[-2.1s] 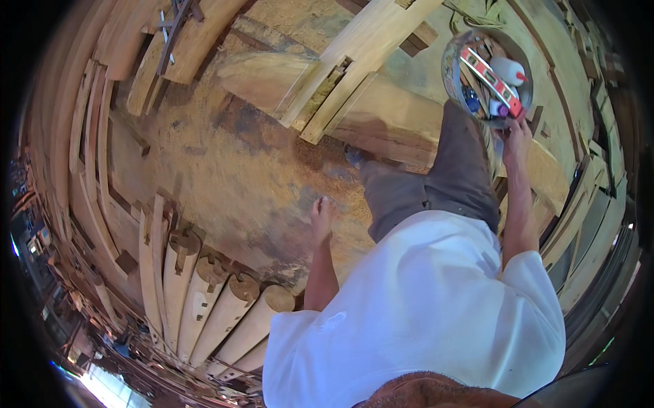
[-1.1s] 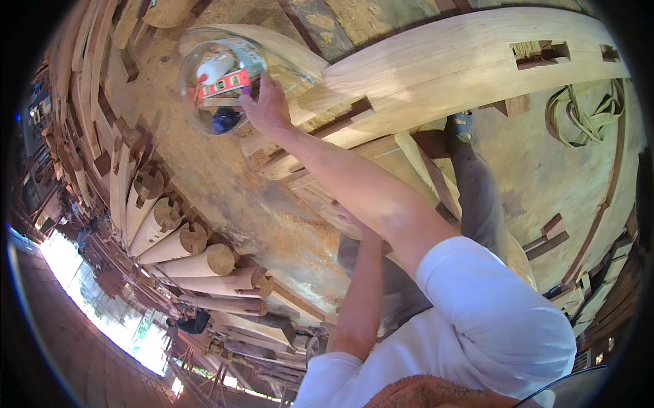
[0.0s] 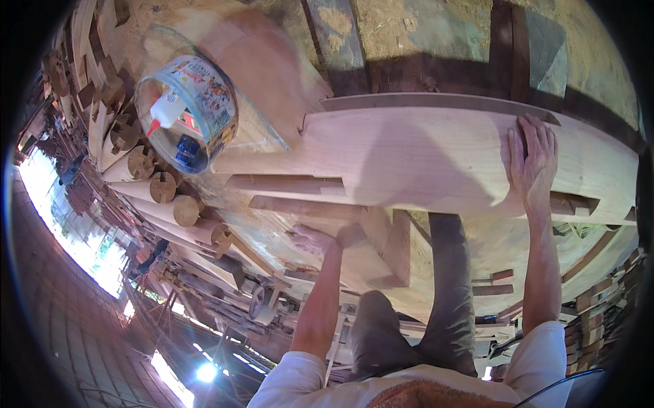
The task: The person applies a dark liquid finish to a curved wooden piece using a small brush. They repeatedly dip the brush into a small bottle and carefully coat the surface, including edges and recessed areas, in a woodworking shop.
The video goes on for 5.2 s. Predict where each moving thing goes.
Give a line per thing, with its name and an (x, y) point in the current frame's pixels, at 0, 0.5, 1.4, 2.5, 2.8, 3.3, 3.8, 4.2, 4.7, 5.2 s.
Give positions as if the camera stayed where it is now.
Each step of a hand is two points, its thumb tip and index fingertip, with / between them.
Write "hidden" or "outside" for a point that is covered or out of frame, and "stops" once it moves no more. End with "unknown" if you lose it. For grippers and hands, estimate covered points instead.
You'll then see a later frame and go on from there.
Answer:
left hand: (293, 226)/(287, 233) (294, 237)/(289, 241) (300, 222)/(290, 231) (320, 210)/(302, 225) (321, 211)/(302, 224) (326, 206)/(306, 221) (330, 201)/(307, 218) (329, 202)/(308, 216) (330, 201)/(309, 216) (324, 204)/(305, 218)
right hand: (517, 134)/(522, 119) (520, 141)/(525, 128) (524, 129)/(526, 120) (546, 109)/(548, 100) (544, 109)/(547, 103) (308, 149)/(292, 139) (269, 162)/(265, 128) (228, 169)/(226, 142) (241, 165)/(232, 139) (276, 201)/(253, 186)

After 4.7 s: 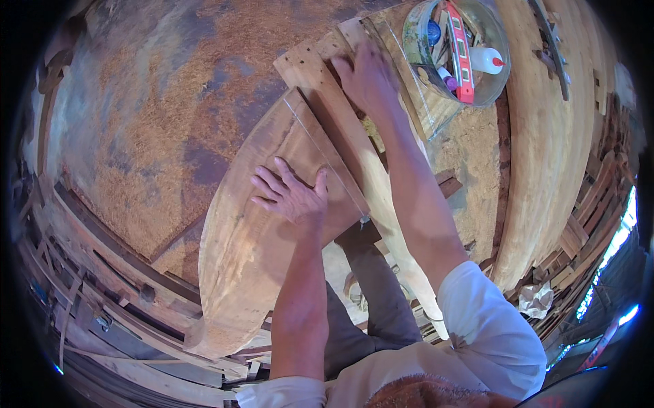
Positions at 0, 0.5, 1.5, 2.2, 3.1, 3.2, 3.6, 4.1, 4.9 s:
thin wood sliver: hidden hidden hidden hidden hidden hidden hidden (398, 81) (397, 98)
left hand: (324, 170)/(273, 160) (319, 168)/(268, 158) (305, 165)/(258, 159) (259, 187)/(225, 179) (269, 190)/(234, 188) (279, 182)/(244, 175) (311, 167)/(273, 159) (316, 160)/(278, 151) (316, 158)/(280, 150)
right hand: (336, 60)/(361, 43) (349, 135)/(363, 102) (391, 163)/(417, 150) (451, 135)/(452, 133) (456, 152)/(458, 149) (452, 159)/(451, 156) (434, 148)/(426, 143) (397, 78)/(384, 70) (402, 94)/(396, 91)

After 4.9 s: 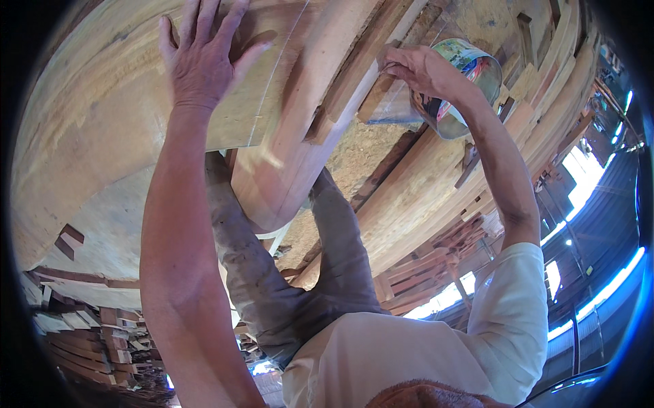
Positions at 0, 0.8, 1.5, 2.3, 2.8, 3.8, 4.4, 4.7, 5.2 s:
left hand: (262, 42)/outside (265, 42)/outside (261, 44)/outside (250, 51)/(232, 8) (237, 45)/outside (234, 40)/outside (228, 40)/outside unknown
right hand: (392, 70)/(388, 65) (426, 54)/(413, 50) (467, 6)/outside outside (298, 25)/(292, 22) (283, 102)/(283, 76) (284, 17)/(284, 11) (248, 220)/(243, 216) (472, 115)/(485, 114)

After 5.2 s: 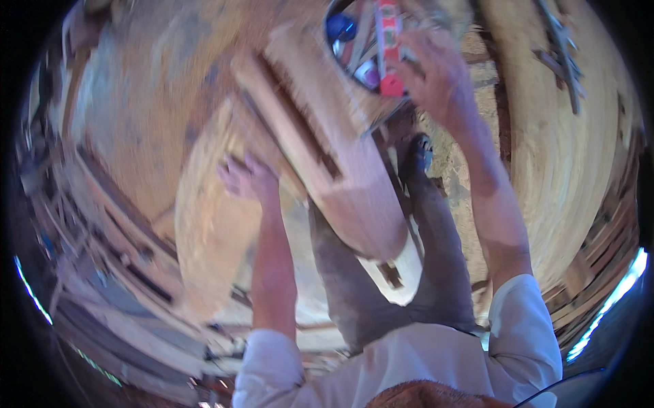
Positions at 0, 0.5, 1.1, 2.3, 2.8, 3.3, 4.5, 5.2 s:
left hand: (248, 154)/(225, 155) (256, 150)/(231, 150) (253, 151)/(231, 152) (329, 193)/(311, 183) (334, 226)/(325, 221) (342, 221)/(335, 222) (336, 231)/(329, 228) (336, 235)/(325, 234)
right hand: (394, 59)/(400, 41) (339, 139)/(325, 125) (343, 139)/(328, 123) (321, 124)/(316, 117) (315, 120)/(309, 109) (313, 112)/(306, 103) (329, 128)/(321, 123) (327, 130)/(319, 127)

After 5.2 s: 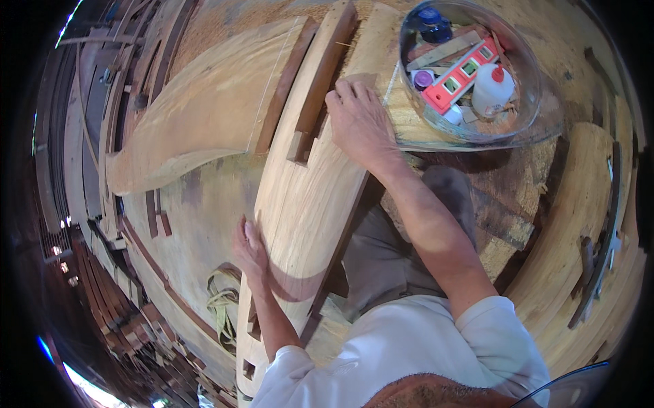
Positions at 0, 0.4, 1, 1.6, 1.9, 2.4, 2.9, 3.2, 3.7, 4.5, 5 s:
left hand: (250, 225)/(245, 216) (275, 225)/(258, 216) (269, 226)/(259, 219) (272, 222)/(259, 217) (269, 182)/(248, 171) (244, 104)/(223, 97) (303, 218)/(271, 205) (304, 219)/(271, 207) (261, 156)/(260, 108) (292, 166)/(238, 112) (319, 198)/(280, 177)
right hand: (339, 113)/(336, 103) (342, 113)/(342, 102) (347, 108)/(346, 95) (345, 108)/(343, 95) (338, 111)/(338, 96) (335, 114)/(334, 102) (327, 122)/(332, 113) (324, 125)/(331, 113) (329, 118)/(333, 109) (349, 121)/(339, 110) (376, 112)/(365, 105)

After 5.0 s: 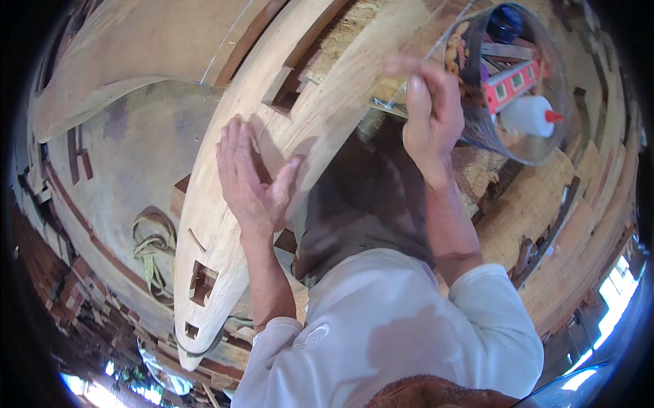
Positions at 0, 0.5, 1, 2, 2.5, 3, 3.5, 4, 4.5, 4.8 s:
round metal cookie tin of tools: (506, 84) (506, 84) (519, 90) (540, 103) stops
small dark bottle with blue cap: (505, 23) (505, 23) (505, 23) (491, 25) (526, 23) (261, 113) stops
bunch of flat wooden strips: (507, 51) (507, 51) (507, 51) hidden hidden (486, 48) (516, 42) (508, 47) stops
left hand: (292, 157)/(243, 124) (257, 104)/(242, 92) (263, 111)/(252, 94) (492, 33)/(509, 4) (528, 46)/outside (285, 106)/(256, 87) (289, 107)/(262, 87) (281, 109)/(257, 88) (285, 109)/(256, 89) (286, 107)/(259, 87)
right hand: (410, 79)/(403, 67) (419, 202)/(416, 193) (570, 128)/(580, 116) (475, 34)/(474, 2) (533, 58)/(525, 31) (515, 57)/(511, 43) (541, 67)/(542, 63) (508, 77)/(507, 69) (497, 72)/(499, 67) (520, 62)/(517, 62)

